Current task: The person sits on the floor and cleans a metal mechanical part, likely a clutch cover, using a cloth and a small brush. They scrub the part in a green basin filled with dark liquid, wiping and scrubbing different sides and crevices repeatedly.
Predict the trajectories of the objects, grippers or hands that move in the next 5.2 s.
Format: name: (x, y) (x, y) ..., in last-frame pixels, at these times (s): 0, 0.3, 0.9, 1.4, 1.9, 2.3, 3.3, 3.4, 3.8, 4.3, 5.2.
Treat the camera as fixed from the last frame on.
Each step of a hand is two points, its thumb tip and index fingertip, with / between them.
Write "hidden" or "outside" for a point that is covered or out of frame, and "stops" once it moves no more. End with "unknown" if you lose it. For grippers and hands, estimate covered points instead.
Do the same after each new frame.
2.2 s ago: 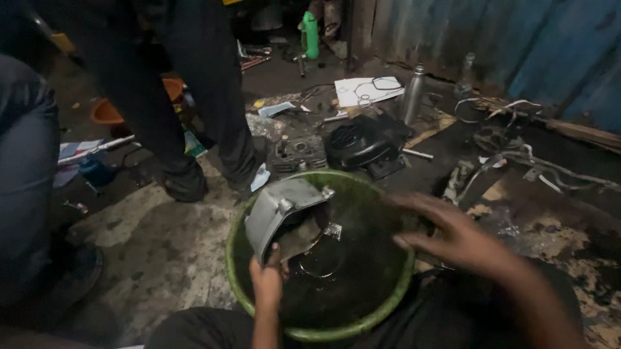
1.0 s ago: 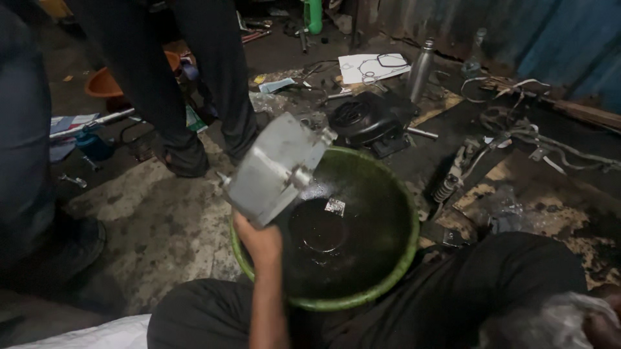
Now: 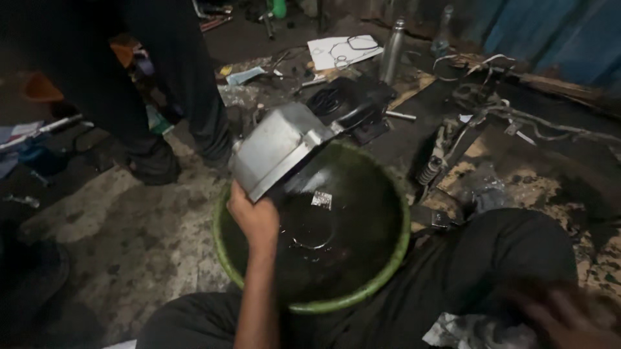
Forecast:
silver metal engine cover: (278, 150) (270, 153) (277, 179) (305, 189) (311, 170) (312, 175) (316, 177) (302, 173) (295, 181) (292, 180) (340, 197)
dirty grey cloth: (477, 332) (470, 321) (510, 293) (431, 177) (331, 194) (354, 169) (385, 263) (434, 262) (498, 296) (531, 279) (377, 231)
left hand: (258, 185)/(250, 170) (251, 194)/(243, 177) (259, 208)/(262, 212) (276, 215)/(280, 218) (287, 207)/(283, 206) (294, 206)/(287, 206) (293, 207)/(292, 204) (281, 205)/(280, 205) (271, 210)/(269, 208) (265, 215)/(273, 210) (326, 227)/(333, 238)
right hand: (527, 294)/(533, 294) (499, 289)/(502, 285) (545, 271)/(547, 264) (411, 212)/(404, 194) (337, 227)/(322, 203) (356, 202)/(354, 196) (419, 241)/(403, 228) (480, 248)/(465, 228) (510, 323)/(510, 276) (561, 297)/(566, 265) (367, 221)/(370, 224)

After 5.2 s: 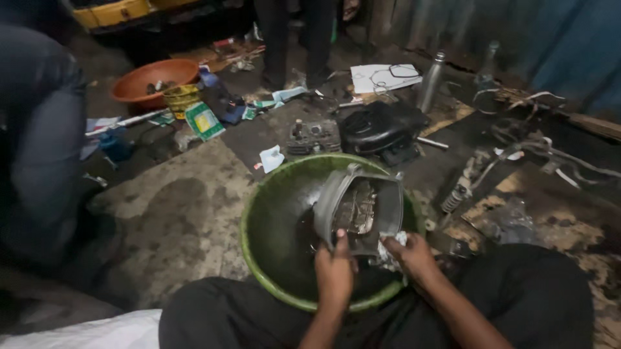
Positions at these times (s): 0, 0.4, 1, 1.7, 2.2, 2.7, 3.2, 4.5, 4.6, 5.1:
silver metal engine cover: (359, 211) (357, 232) (321, 225) (313, 217) (308, 220) (316, 219) (306, 227) (327, 217) (327, 215) (327, 223)
dirty grey cloth: (391, 248) (406, 238) (337, 224) (319, 269) (340, 230) (323, 271) (329, 221) (328, 238) (327, 246) (334, 237)
left hand: (342, 234)/(348, 246) (330, 239)/(302, 187) (312, 238)/(289, 207) (310, 233)/(282, 197) (309, 236)/(279, 201) (310, 239)/(286, 203) (293, 234)/(274, 207) (315, 229)/(296, 200) stops
right hand: (382, 237)/(385, 241) (398, 243)/(400, 232) (350, 251)/(335, 231) (331, 283)/(315, 268) (351, 263)/(344, 254) (339, 286)/(325, 257) (342, 236)/(340, 225) (339, 272)/(326, 254) (340, 266)/(330, 248) (350, 277)/(347, 264)

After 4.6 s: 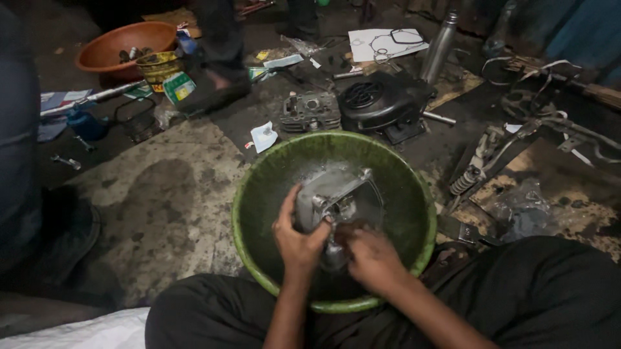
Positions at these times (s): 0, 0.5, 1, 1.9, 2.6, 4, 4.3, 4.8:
silver metal engine cover: (338, 203) (338, 213) (334, 206) (346, 202) (348, 189) (330, 199) (344, 192) (349, 200)
dirty grey cloth: (336, 236) (342, 223) (341, 216) hidden (351, 217) (406, 209) (347, 213) (369, 216)
left hand: (325, 220)/(300, 184) (326, 224)/(301, 185) (328, 223)/(299, 185) (338, 223)/(309, 178) (327, 203)/(301, 165) (318, 213)/(295, 179) (342, 223)/(306, 187) (342, 224)/(310, 190)
right hand: (352, 258)/(340, 237) (361, 267)/(358, 254) (350, 262)/(334, 246) (354, 252)/(357, 249) (390, 246)/(364, 217) (423, 213)/(434, 188) (358, 223)/(354, 206) (379, 236)/(379, 228)

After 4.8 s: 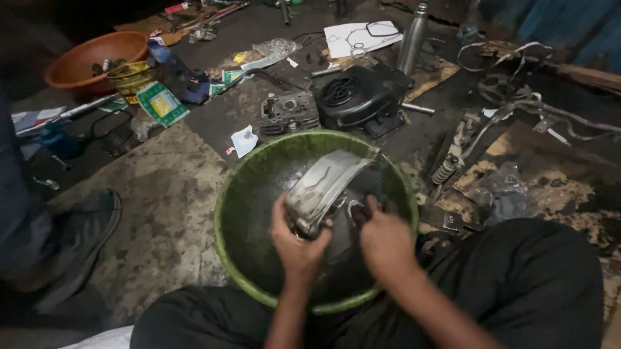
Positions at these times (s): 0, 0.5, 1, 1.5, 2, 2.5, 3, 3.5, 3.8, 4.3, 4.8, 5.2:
silver metal engine cover: (332, 196) (327, 190) (332, 196) (331, 195) (318, 193) (333, 189) (318, 223) (313, 215) (322, 200) (342, 199) (321, 203) (311, 203)
dirty grey cloth: (355, 210) (368, 209) (368, 212) (367, 215) (326, 262) (369, 227) (380, 222) (370, 197) (364, 217) (356, 218) (349, 219) (334, 225)
left hand: (326, 221)/(292, 188) (325, 223)/(287, 186) (324, 224)/(294, 190) (321, 223)/(287, 192) (294, 224)/(271, 202) (265, 238)/(273, 182) (275, 234)/(277, 184) (279, 230)/(270, 181) (309, 227)/(283, 183) (328, 221)/(323, 194) (296, 222)/(294, 198) (284, 221)/(279, 198)
right hand: (366, 229)/(366, 222) (341, 229)/(343, 228) (345, 233)/(348, 235) (385, 232)/(376, 221) (334, 266)/(329, 239) (382, 244)/(366, 223) (398, 242)/(372, 222) (379, 221)/(370, 204) (336, 250)/(326, 233) (340, 249)/(340, 249) (353, 251)/(339, 232) (345, 259)/(335, 242)

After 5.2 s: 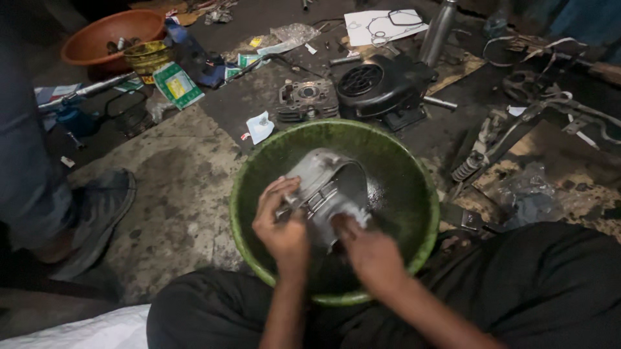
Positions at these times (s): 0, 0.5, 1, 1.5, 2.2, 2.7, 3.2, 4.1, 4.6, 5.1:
silver metal engine cover: (328, 192) (338, 193) (314, 207) (304, 204) (302, 206) (306, 206) (304, 207) (307, 206) (308, 206) (321, 208)
dirty grey cloth: (347, 215) (351, 220) (402, 280) (422, 198) (450, 215) (448, 218) (522, 207) (527, 318) (544, 194) (445, 218)
left hand: (299, 209)/(296, 185) (316, 217)/(317, 192) (281, 216)/(271, 198) (264, 210)/(260, 197) (264, 207)/(259, 192) (267, 207)/(263, 192) (266, 208)/(260, 192) (267, 207)/(261, 196) (264, 206)/(260, 194) (280, 208)/(272, 193)
right hand: (356, 250)/(347, 232) (347, 253)/(345, 248) (397, 265)/(369, 255) (451, 187)/(438, 180) (506, 183)/(500, 174) (486, 176)/(471, 180) (546, 203)/(544, 190) (529, 260)/(523, 241) (567, 214)/(548, 202) (429, 223)/(432, 215)

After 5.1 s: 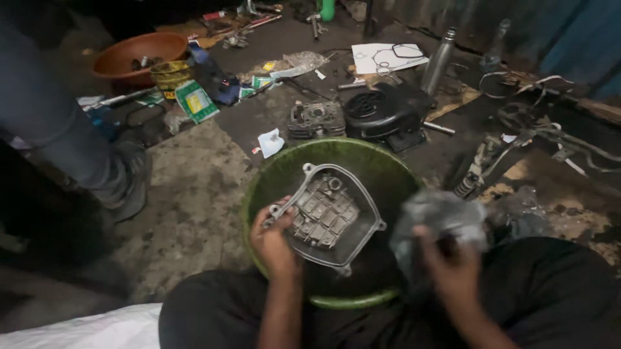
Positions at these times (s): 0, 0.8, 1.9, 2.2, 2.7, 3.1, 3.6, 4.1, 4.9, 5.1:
silver metal engine cover: (326, 217) (342, 220) (356, 227) (357, 236) (346, 237) (347, 245) (339, 243) (341, 243) (344, 243) (348, 244)
dirty grey cloth: (437, 228) (369, 222) (383, 227) (398, 220) (373, 229) (367, 254) (439, 227) (367, 240) (374, 240) (379, 241)
left hand: (289, 216)/(283, 202) (318, 221)/(314, 205) (327, 228)/(323, 210) (329, 224)/(326, 210) (319, 229)/(315, 215) (316, 240)/(315, 224) (303, 232)/(302, 219) (317, 235)/(312, 221) (319, 235)/(315, 221) (324, 236)/(321, 221)
right hand: (423, 231)/(426, 225) (353, 257)/(355, 248) (349, 246)/(349, 235) (375, 222)/(373, 209) (339, 243)/(339, 237) (338, 266)/(336, 253) (485, 205)/(485, 190) (354, 266)/(344, 242) (349, 257)/(350, 243) (363, 254)/(359, 227)

